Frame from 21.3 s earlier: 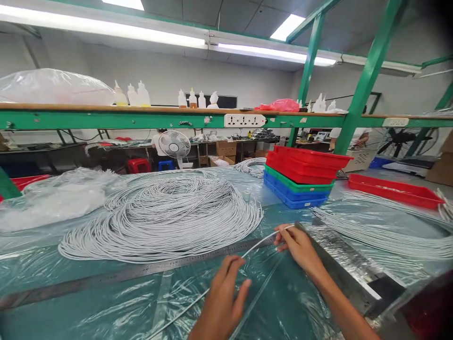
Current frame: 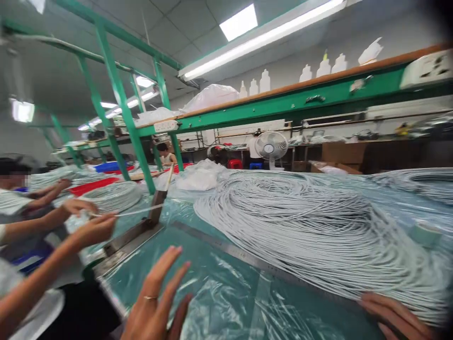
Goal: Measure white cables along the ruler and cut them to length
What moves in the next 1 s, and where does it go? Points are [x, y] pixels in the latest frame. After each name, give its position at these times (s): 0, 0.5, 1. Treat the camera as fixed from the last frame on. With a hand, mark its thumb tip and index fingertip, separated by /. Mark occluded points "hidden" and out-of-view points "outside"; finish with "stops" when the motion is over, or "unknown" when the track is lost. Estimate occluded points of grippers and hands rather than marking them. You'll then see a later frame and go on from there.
white cable: [124, 214] [139, 262] hidden
left hand: [181, 298]/[189, 269] outside unknown

